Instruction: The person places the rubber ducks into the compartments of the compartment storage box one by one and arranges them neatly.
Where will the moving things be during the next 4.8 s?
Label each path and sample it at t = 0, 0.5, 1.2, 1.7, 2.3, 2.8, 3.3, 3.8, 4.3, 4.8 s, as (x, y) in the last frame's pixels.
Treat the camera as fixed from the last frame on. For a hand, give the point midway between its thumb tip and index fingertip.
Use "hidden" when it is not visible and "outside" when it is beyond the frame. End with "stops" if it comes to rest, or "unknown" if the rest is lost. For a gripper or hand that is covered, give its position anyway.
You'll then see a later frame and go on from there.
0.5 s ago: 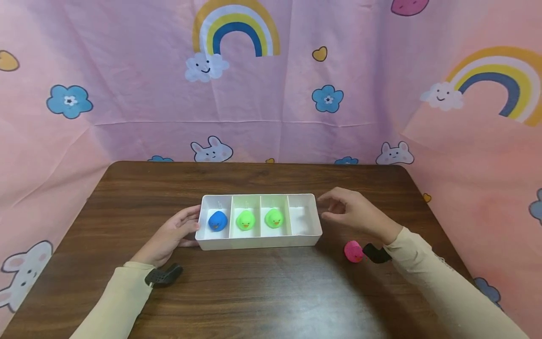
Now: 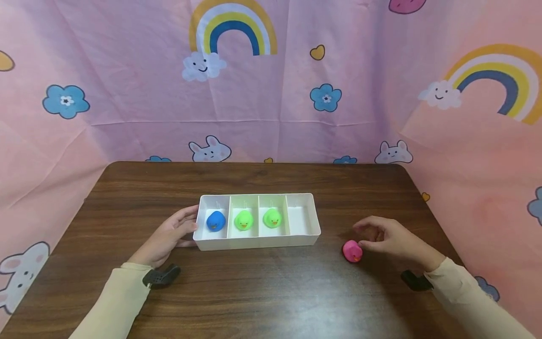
pink rubber duck: (352, 251) (352, 252) (352, 251) (351, 252) (350, 245) (347, 218) (331, 203) (320, 200) (304, 205) (299, 213)
right hand: (348, 237) (347, 250) (345, 251) (344, 251) (344, 245) (343, 219) (327, 205) (316, 202) (299, 206) (292, 213)

